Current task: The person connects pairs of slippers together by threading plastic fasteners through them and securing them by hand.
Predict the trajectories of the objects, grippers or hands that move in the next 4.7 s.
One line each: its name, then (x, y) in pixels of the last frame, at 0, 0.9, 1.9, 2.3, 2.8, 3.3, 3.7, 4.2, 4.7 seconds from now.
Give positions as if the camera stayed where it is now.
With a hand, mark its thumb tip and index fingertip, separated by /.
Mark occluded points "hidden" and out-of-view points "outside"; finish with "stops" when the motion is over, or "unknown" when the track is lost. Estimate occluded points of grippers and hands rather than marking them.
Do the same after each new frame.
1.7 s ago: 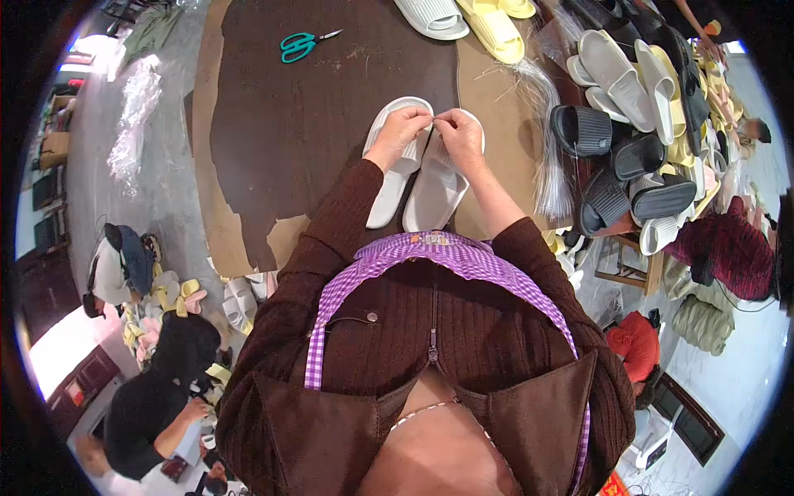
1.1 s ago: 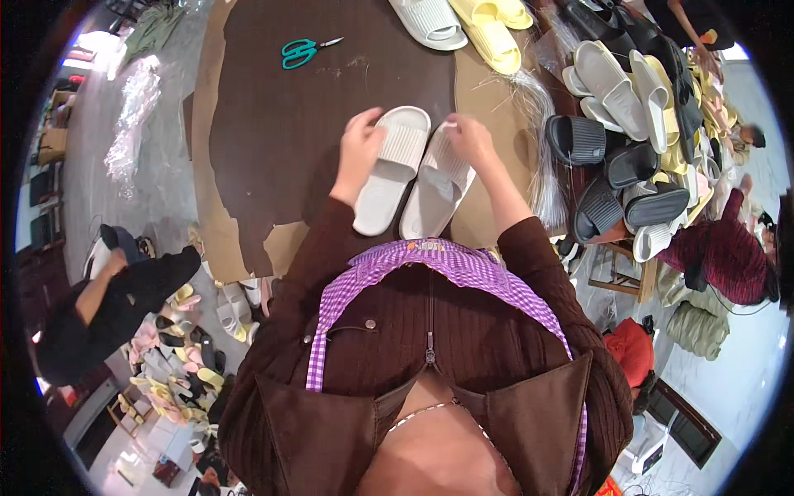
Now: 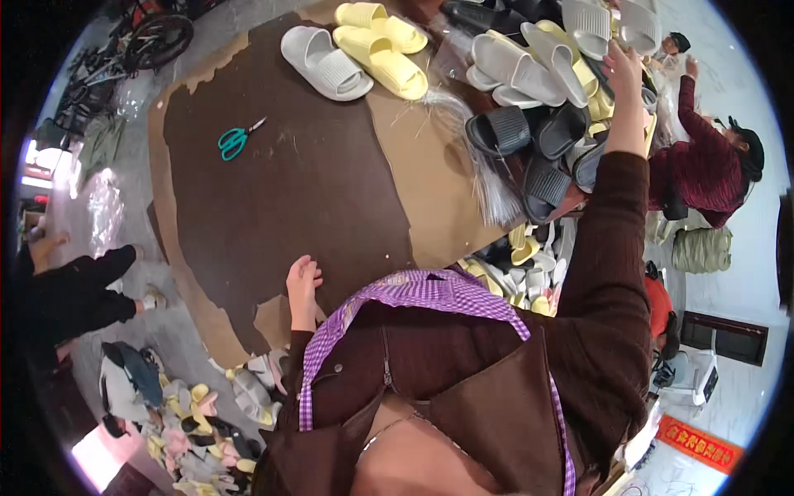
light grey ribbed slipper: (313, 55) (313, 55) (274, 152) (281, 214) (262, 246) (323, 221) stops
light grey ribbed slipper: (340, 76) (340, 76) (342, 164) (354, 212) (399, 207) (381, 213) stops
thin clear plastic fastener: hidden hidden hidden hidden hidden hidden hidden (439, 167) (407, 197)
left hand: (309, 264)/(307, 258) (326, 255)/(325, 251) (302, 242)/(309, 246) (263, 223)/(272, 221) (216, 244)/(219, 237) (283, 205)/(278, 202) (288, 261)/(282, 255) (364, 239)/(364, 233) (403, 202)/(408, 185)
right hand: (612, 42)/(607, 45) (351, 146)/(349, 145) (396, 173)/(400, 175) (403, 207)/(402, 207) (460, 181)/(454, 177) (355, 158)/(350, 150) (461, 161)/(467, 147) (432, 179)/(434, 181) (408, 199)/(409, 196)

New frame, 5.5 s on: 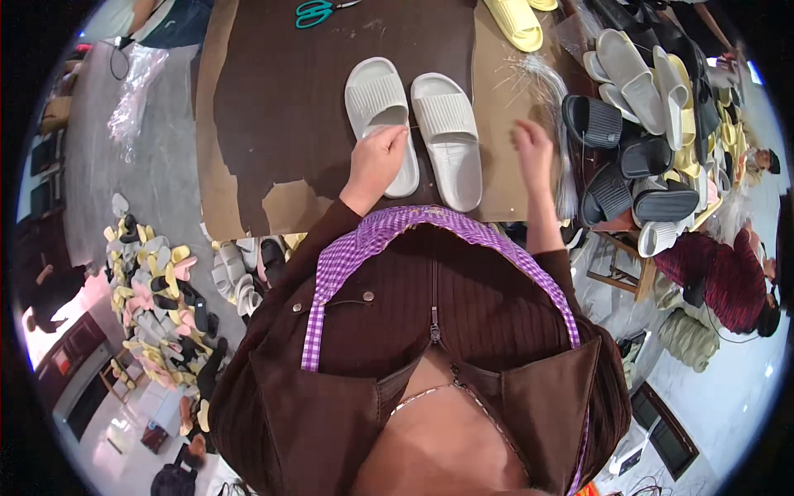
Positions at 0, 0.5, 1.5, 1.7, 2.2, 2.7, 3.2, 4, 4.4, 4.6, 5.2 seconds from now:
thin clear plastic fastener: (411, 128) (430, 169) (424, 207) (429, 203) (439, 147) (455, 105) (460, 89) (466, 83) (423, 62) (415, 61) (399, 76)
left hand: (402, 136)/(401, 131) (419, 179)/(420, 171) (407, 208)/(404, 208) (412, 208)/(410, 205) (433, 169)/(429, 169) (434, 155)/(430, 153) (449, 153)/(444, 155) (406, 130)/(406, 126) (407, 122)/(408, 118) (406, 120)/(406, 116) (410, 129)/(409, 126)
right hand: (518, 130)/(516, 120) (446, 170)/(443, 163) (440, 214)/(448, 214) (447, 206)/(454, 207) (453, 147)/(451, 145) (469, 76)/(473, 81) (469, 73)/(472, 73) (469, 78)/(471, 78) (428, 66)/(428, 64) (418, 64)/(418, 62) (398, 77)/(400, 77)

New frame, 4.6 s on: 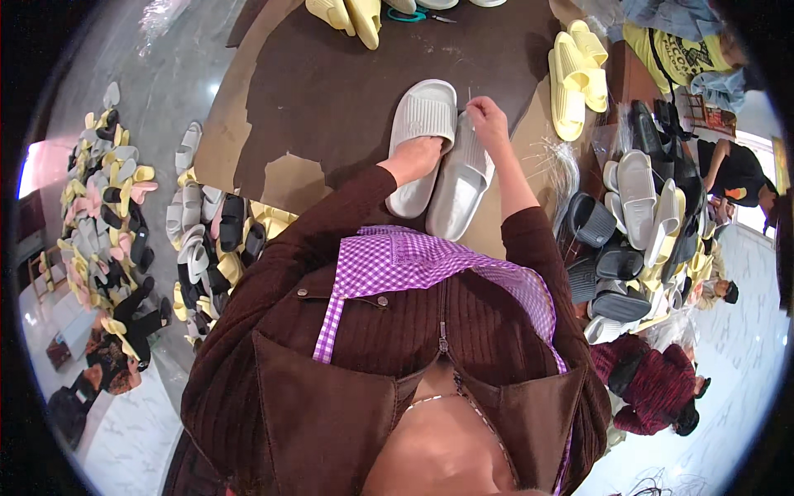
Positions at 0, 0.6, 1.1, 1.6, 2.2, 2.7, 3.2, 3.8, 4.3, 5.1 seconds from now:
light grey ribbed slipper: (419, 139) (416, 146) (422, 147) (417, 170) stops
thin clear plastic fastener: (469, 102) (448, 107) (468, 109) (460, 129) (458, 132) stops
left hand: (436, 150)/(436, 146) (437, 160)/(435, 157) (435, 171)/(443, 162) (459, 126)/(464, 126) (453, 127)/(457, 130) stops
right hand: (471, 106)/(470, 104) (448, 108)/(448, 108) (471, 113)/(468, 113) (456, 135)/(455, 132) (464, 132)/(461, 130) (458, 134)/(457, 135) stops

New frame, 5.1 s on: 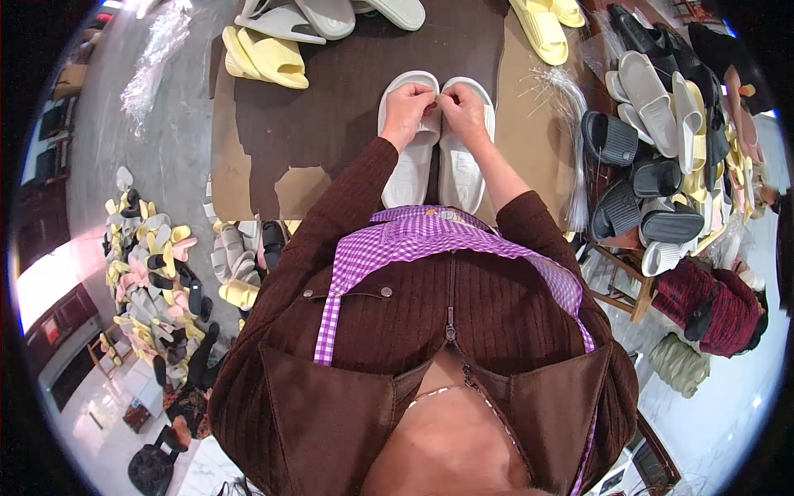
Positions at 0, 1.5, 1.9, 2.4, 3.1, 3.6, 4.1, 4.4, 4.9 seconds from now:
light grey ribbed slipper: (408, 145) (406, 140) (408, 131) (433, 104) hidden hidden hidden hidden hidden
light grey ribbed slipper: (465, 148) (462, 146) (464, 143) (488, 118) hidden hidden hidden hidden hidden
pair of yellow slippers: (264, 58) (264, 58) (264, 58) (264, 58) (264, 58) (263, 57) (287, 82) (326, 93) (457, 114)
left hand: (433, 94)/(434, 93) (392, 107)/(384, 92) (390, 165)/(386, 162) (422, 139)/(423, 141) (358, 115)/(358, 113) (292, 66)/(283, 71) (297, 127)/(286, 114) (315, 154)/(308, 131) (425, 137)/(436, 114)
right hand: (442, 97)/(445, 99) (476, 103)/(480, 98) (472, 171)/(474, 172) (474, 149)/(467, 137) (607, 95)/(598, 95) (432, 176)/(428, 169) (440, 165)/(433, 162) (478, 109)/(473, 102) (493, 135)/(476, 127)

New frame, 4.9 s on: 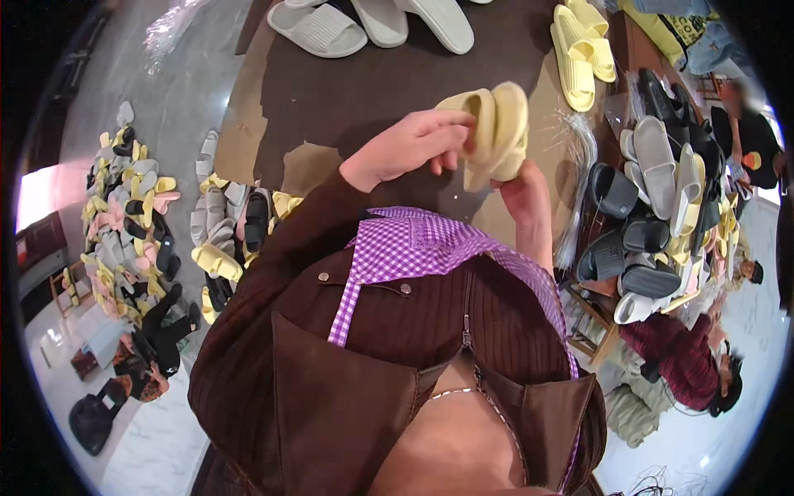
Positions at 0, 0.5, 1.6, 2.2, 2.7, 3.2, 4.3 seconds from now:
pair of yellow slippers: (489, 134) (477, 146) (657, 148) hidden hidden hidden hidden
light grey ribbed slipper: (318, 30) (318, 30) (318, 30) (309, 32) (339, 71) (436, 140) (442, 140)
light grey ribbed slipper: outside outside outside outside outside outside (395, 61)
left hand: (459, 146)/(472, 129) (463, 116)/(473, 98) (376, 128)/(376, 122) (313, 40)/(294, 37) (359, 60)/(352, 57) (441, 150)/(443, 143) (390, 79)/(403, 57)
right hand: (513, 162)/(498, 150) (533, 150)/(520, 149) (649, 158)/(653, 156) (532, 165)/(526, 162) (461, 184)/(457, 180) (469, 139)/(461, 141) (467, 148)/(477, 136)

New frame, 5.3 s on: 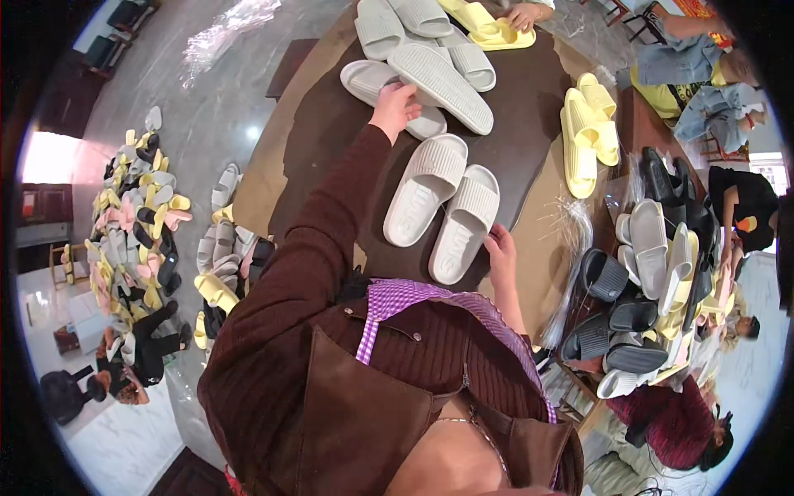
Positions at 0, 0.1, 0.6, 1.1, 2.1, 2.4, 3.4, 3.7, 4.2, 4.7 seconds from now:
light grey ribbed slipper: (464, 224) (464, 223) (455, 247) (455, 247) (455, 247) (455, 247) (455, 247) (440, 242) (522, 242) hidden
light grey ribbed slipper: (426, 190) (426, 190) (426, 190) (426, 190) (426, 190) (426, 190) (426, 190) (481, 171) (568, 145) hidden
grey ribbed slipper: (387, 95) (390, 95) (413, 62) (512, 155) (482, 175) (492, 176) (508, 218) (509, 211) (608, 215) (735, 307)
grey ribbed slipper: (442, 87) (442, 86) (484, 101) (514, 217) (452, 219) (463, 218) (454, 200) (434, 182) (517, 192) (721, 271)
left hand: (415, 84)/(414, 87) (421, 86)/(419, 89) (466, 111)/(463, 98) (490, 222)/(512, 183) (410, 229)/(408, 181) (408, 236)/(418, 187) (427, 232)/(422, 226) (405, 208)/(393, 186) (486, 223)/(485, 188) (728, 307)/(739, 266)
right hand: (487, 238)/(494, 225) (487, 237)/(493, 224) (498, 236)/(500, 225) (562, 207)/(570, 192) (501, 240)/(493, 232) (502, 244)/(495, 238) (493, 257)/(490, 250) (475, 252)/(466, 244) (548, 252)/(557, 234) (710, 316)/(701, 308)

